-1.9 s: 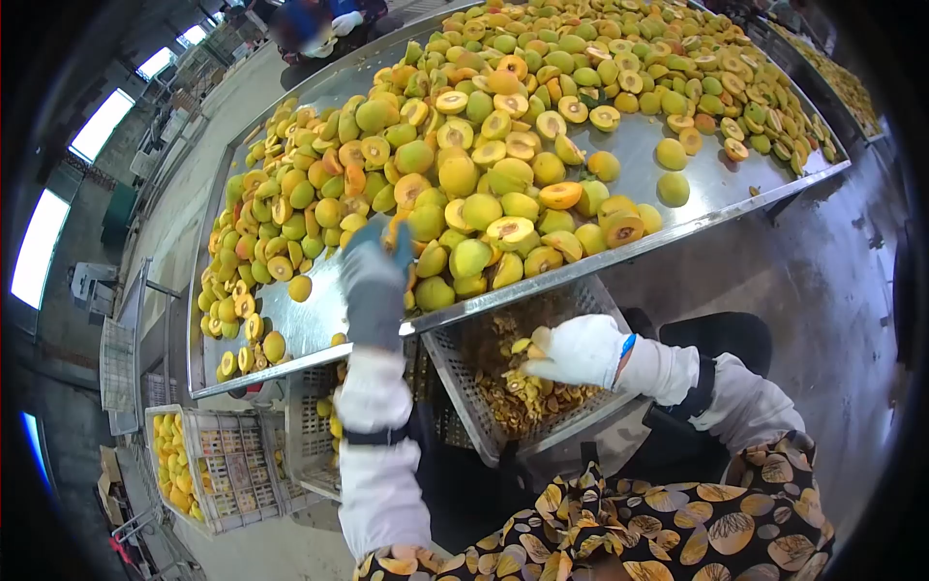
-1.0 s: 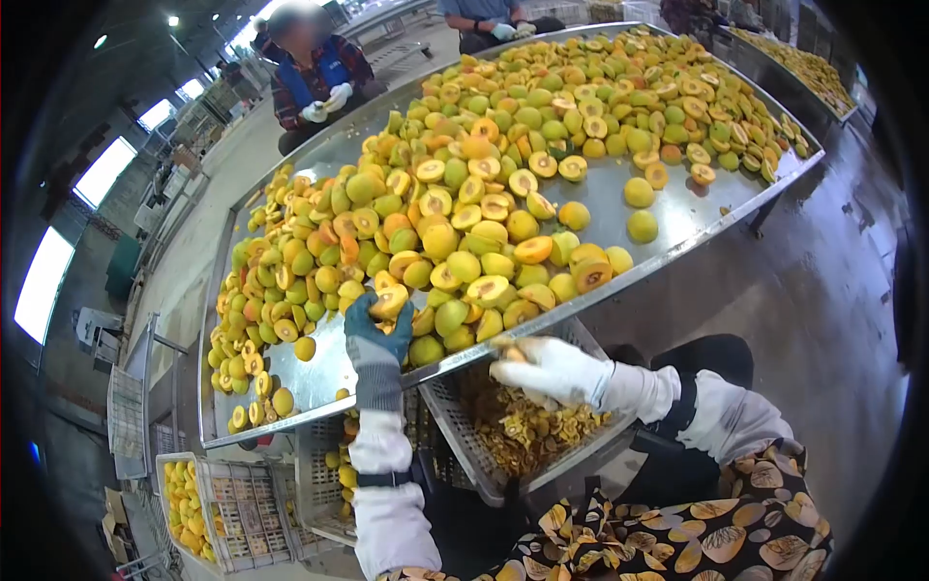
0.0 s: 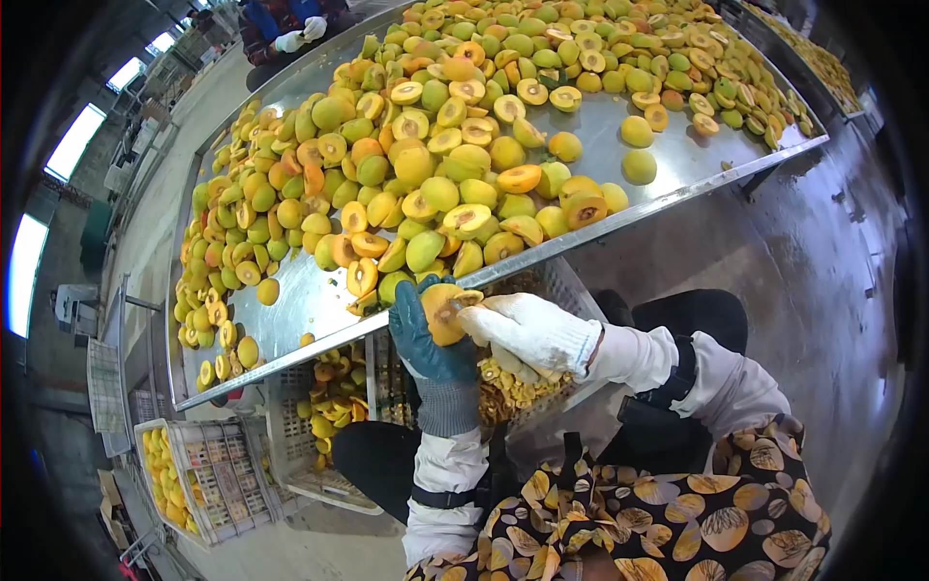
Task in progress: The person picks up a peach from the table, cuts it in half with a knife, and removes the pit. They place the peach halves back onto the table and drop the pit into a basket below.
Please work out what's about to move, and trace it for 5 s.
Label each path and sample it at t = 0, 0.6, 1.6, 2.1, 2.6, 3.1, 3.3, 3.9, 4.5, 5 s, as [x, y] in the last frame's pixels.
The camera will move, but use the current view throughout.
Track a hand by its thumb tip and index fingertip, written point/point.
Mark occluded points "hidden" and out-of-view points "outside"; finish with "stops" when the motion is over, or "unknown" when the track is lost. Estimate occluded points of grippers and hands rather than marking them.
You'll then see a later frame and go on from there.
pitting knife with wooden handle: [476, 306] [483, 323] [459, 310] [469, 310] [492, 330] [465, 303] [457, 302] [482, 331] [498, 327] [498, 326]
yellow peach half: [447, 312] [428, 309] [433, 309] [448, 296] [453, 292] [438, 286] [432, 290] [441, 294] [458, 287] [456, 293]
left hand: [445, 305]/[414, 283] [391, 304]/[406, 276] [438, 297]/[417, 290] [416, 292]/[439, 275] [398, 289]/[445, 263] [385, 294]/[419, 256] [395, 299]/[414, 261] [397, 300]/[436, 264] [419, 278]/[452, 250] [427, 310]/[449, 266]
right hand: [468, 319]/[483, 347] [466, 296]/[485, 355] [449, 324]/[465, 352] [455, 316]/[482, 351] [469, 300]/[489, 352] [459, 326]/[462, 319] [449, 317]/[457, 319] [457, 299]/[475, 353] [471, 293]/[491, 339] [477, 289]/[494, 347]

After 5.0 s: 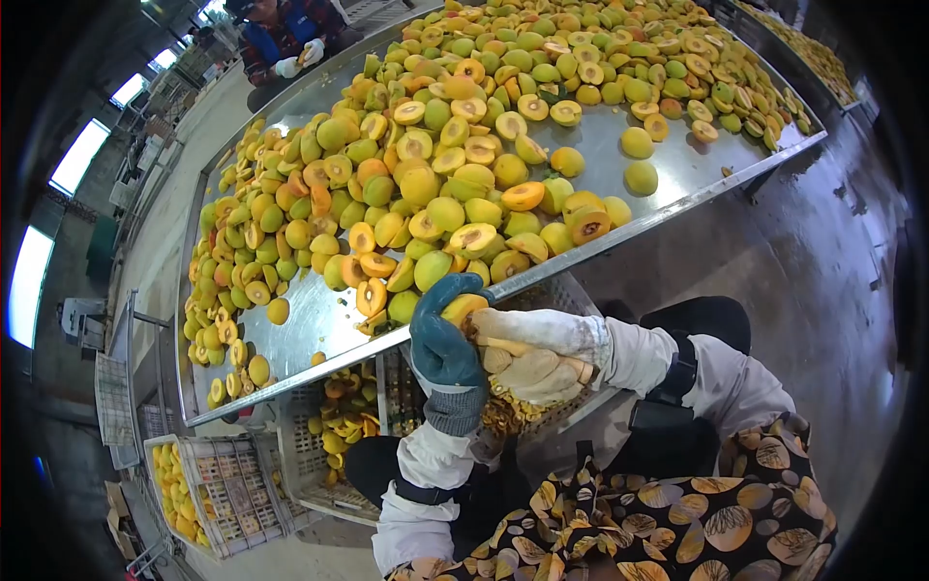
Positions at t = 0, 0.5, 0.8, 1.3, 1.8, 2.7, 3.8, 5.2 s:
pitting knife with wooden handle: [505, 344] [508, 355] [491, 355] [500, 355] [507, 356] [503, 365] [474, 313] [483, 321]
orange-yellow peach half: [353, 270] [353, 270] [353, 270] [353, 270] [353, 270] hidden [443, 303] [445, 309]
left hand: [436, 331]/[457, 287] [454, 312]/[468, 291] [395, 317]/[448, 290] [412, 319]/[461, 291] [448, 320]/[472, 297] [314, 312]/[299, 315] [394, 294]/[429, 270] [409, 313]/[417, 283]
right hand: [485, 310]/[503, 365] [481, 329]/[500, 374] [467, 329]/[491, 373] [472, 332]/[502, 368] [483, 327]/[517, 361] [508, 396]/[508, 381] [461, 331]/[490, 320] [470, 325]/[480, 358]

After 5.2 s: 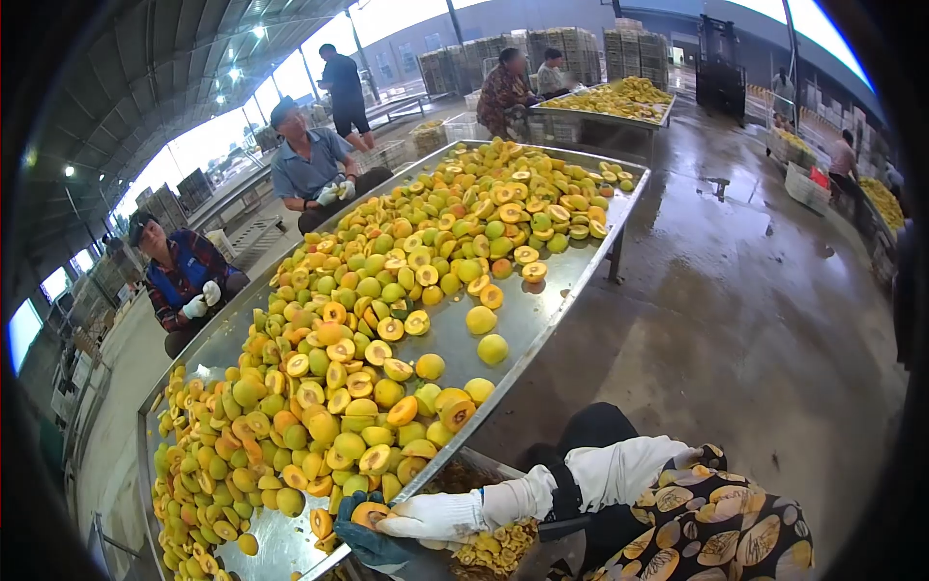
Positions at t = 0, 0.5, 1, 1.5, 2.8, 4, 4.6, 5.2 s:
pitting knife with wooden handle: [395, 516] [413, 533] [413, 534] [439, 537] [401, 533] [392, 537] [412, 548] [419, 556]
orange-yellow peach half: [370, 516] [376, 517] [377, 518] outside hidden hidden hidden hidden
orange peach half: [321, 523] [321, 523] [321, 523] [321, 523] [375, 539] [369, 538] [378, 533] [367, 553]
left hand: [343, 525]/[343, 503] [345, 525]/[357, 501] [343, 519]/[373, 499] outside [385, 529]/[362, 520] [344, 551]/[350, 526] [341, 540]/[370, 515] [326, 545]/[358, 529]
right hand: [384, 521]/[408, 540] [387, 522]/[422, 546] [385, 523]/[418, 547] [441, 553]/[453, 532] [397, 546]/[423, 541] [386, 554]/[408, 543] [390, 541]/[422, 562] [418, 571]/[445, 561]

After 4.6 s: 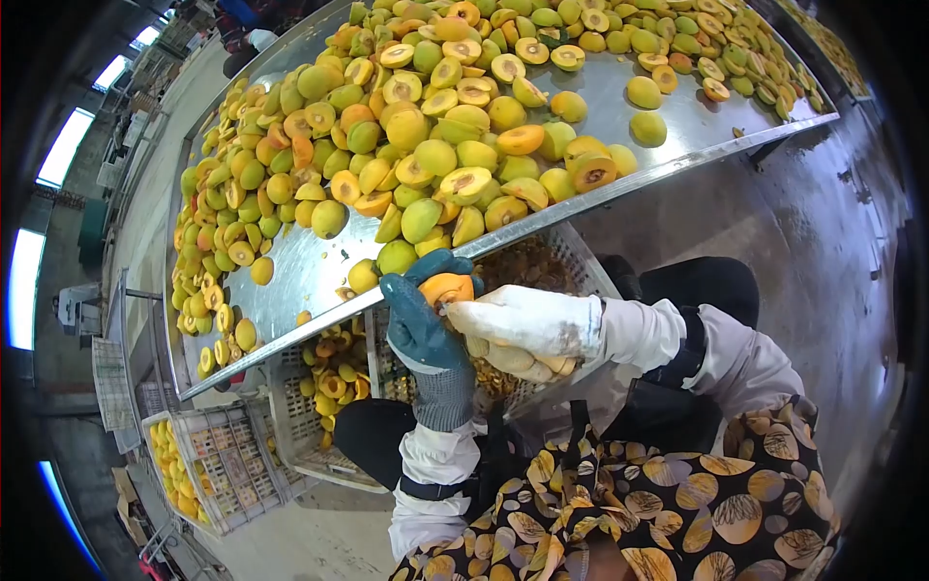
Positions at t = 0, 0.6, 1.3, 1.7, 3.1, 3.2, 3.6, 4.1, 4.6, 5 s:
pitting knife with wooden handle: [482, 333] [478, 342] [494, 313] [499, 326] [484, 301] [488, 304] [502, 316] [522, 321] [476, 319] [501, 326]
orange peach half: [446, 293] [412, 315] hidden hidden hidden hidden hidden hidden hidden hidden
yellow-green peach half: [328, 218] [328, 218] [334, 245] [420, 301] [462, 287] [466, 287] [471, 276] [478, 273] [458, 297] hidden
left hand: [384, 291]/[438, 260] [356, 291]/[409, 275] [337, 232]/[332, 221] [437, 292]/[398, 260] [439, 294]/[444, 263] [439, 291]/[447, 259] [439, 280]/[451, 254] [454, 280]/[460, 244] [424, 278]/[463, 272] [315, 291]/[298, 290]
right hand: [457, 311]/[484, 358] [472, 368]/[502, 360] [483, 334]/[508, 330] [455, 299]/[483, 347] [473, 309]/[505, 348] [471, 313]/[502, 341] [481, 304]/[514, 352] [494, 285]/[521, 337] [464, 356]/[477, 329] [497, 351]/[523, 321]

